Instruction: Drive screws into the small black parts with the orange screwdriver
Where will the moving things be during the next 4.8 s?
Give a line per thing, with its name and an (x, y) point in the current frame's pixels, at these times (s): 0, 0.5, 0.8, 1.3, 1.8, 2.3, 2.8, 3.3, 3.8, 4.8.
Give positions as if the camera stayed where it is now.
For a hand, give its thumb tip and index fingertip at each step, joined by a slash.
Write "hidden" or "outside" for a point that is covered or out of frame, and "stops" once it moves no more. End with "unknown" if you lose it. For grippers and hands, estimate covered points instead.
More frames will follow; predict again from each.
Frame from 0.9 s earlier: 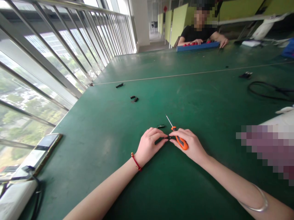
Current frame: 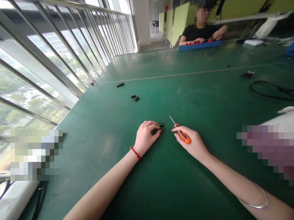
orange screwdriver: (181, 133) (181, 134) (181, 134) (181, 135) (180, 134) (180, 135) (183, 130) (192, 129) (188, 148) (189, 147)
small black plastic part: (159, 128) (83, 129) (86, 130) (86, 129) (85, 129) (85, 129) (88, 129) (147, 121) (159, 128) (159, 130)
left hand: (159, 131)/(160, 130) (86, 131)/(85, 131) (85, 132)/(83, 132) (84, 132)/(82, 131) (84, 131)/(82, 131) (85, 131)/(83, 131) (89, 132)/(87, 130) (147, 123)/(145, 120) (160, 129)/(161, 127) (161, 131)/(163, 129)
right hand: (176, 136)/(173, 133) (176, 137)/(172, 134) (175, 137)/(172, 134) (175, 137)/(172, 135) (175, 137)/(172, 134) (175, 137)/(172, 135) (176, 133)/(174, 131) (185, 126)/(183, 124) (179, 141)/(181, 141) (179, 141)/(180, 140)

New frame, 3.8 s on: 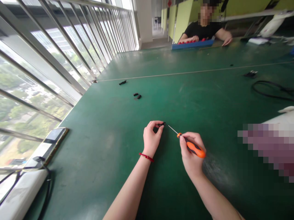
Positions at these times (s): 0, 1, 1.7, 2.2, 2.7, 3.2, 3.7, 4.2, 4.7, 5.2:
right hand: (181, 137)/(182, 137) (181, 137)/(182, 136) (181, 138)/(188, 133) (181, 138)/(184, 136) (180, 139)/(185, 134) (181, 140)/(189, 132) (180, 140)/(185, 133) (180, 140)/(185, 134) (181, 141)/(187, 132) (180, 140)/(182, 134)

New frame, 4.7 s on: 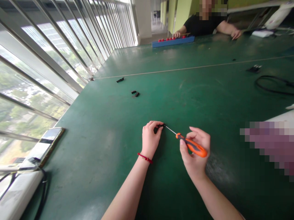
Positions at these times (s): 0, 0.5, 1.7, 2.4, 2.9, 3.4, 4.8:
right hand: (181, 141)/(187, 131) (179, 140)/(182, 134) (180, 140)/(186, 132) (181, 139)/(188, 132) (180, 139)/(190, 130) (180, 139)/(183, 134) (181, 139)/(184, 133)

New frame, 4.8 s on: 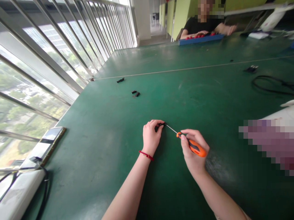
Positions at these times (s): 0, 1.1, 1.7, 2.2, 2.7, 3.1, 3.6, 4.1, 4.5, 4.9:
left hand: (162, 126)/(165, 124) (162, 126)/(165, 124) (162, 126)/(165, 124) (162, 126)/(165, 124) (163, 126)/(165, 124) (165, 126)/(161, 127) (163, 131)/(168, 121) (166, 130)/(168, 121) stops
right hand: (181, 136)/(184, 131) (180, 137)/(185, 130) (179, 136)/(186, 130) (179, 136)/(185, 131) (179, 137)/(186, 130) (182, 134)/(185, 131) (184, 134)/(186, 134) (181, 137)/(182, 139) (181, 138)/(181, 140) (182, 137)/(182, 137)

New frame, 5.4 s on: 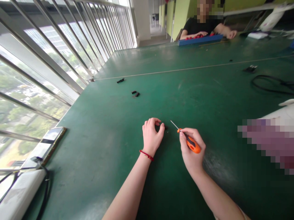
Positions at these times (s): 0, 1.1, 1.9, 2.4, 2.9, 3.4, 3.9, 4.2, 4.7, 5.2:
small black plastic part: (158, 126) (164, 127) hidden hidden hidden hidden hidden hidden (166, 129) (166, 129)
left hand: (162, 125)/(161, 124) (166, 133)/(166, 134) (166, 131)/(166, 133) (165, 129)/(164, 130) stops
right hand: (181, 134)/(181, 133) (180, 135)/(182, 134) (180, 137)/(181, 137) (180, 140)/(180, 141) stops

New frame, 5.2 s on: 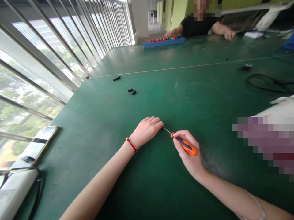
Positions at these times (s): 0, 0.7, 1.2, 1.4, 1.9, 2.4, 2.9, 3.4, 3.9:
orange screwdriver: (183, 144) (183, 143) (183, 143) (183, 143) (183, 143) (187, 109) (168, 86) (166, 89) (167, 89)
small black plastic part: (161, 128) (161, 129) (161, 129) (160, 128) (158, 127) (156, 119) (156, 111) stops
left hand: (162, 127)/(161, 128) (163, 127)/(160, 128) (161, 128)/(161, 128) (161, 128)/(162, 129) (161, 129)/(162, 123) (158, 119)/(158, 119) (157, 113)/(159, 112) stops
right hand: (174, 139)/(174, 139) (174, 139)/(174, 139) (174, 139)/(175, 139) (174, 140)/(175, 139) (174, 139)/(175, 138) (176, 105)/(175, 113) (162, 82)/(168, 87) (160, 84)/(166, 90) (161, 84)/(167, 90)

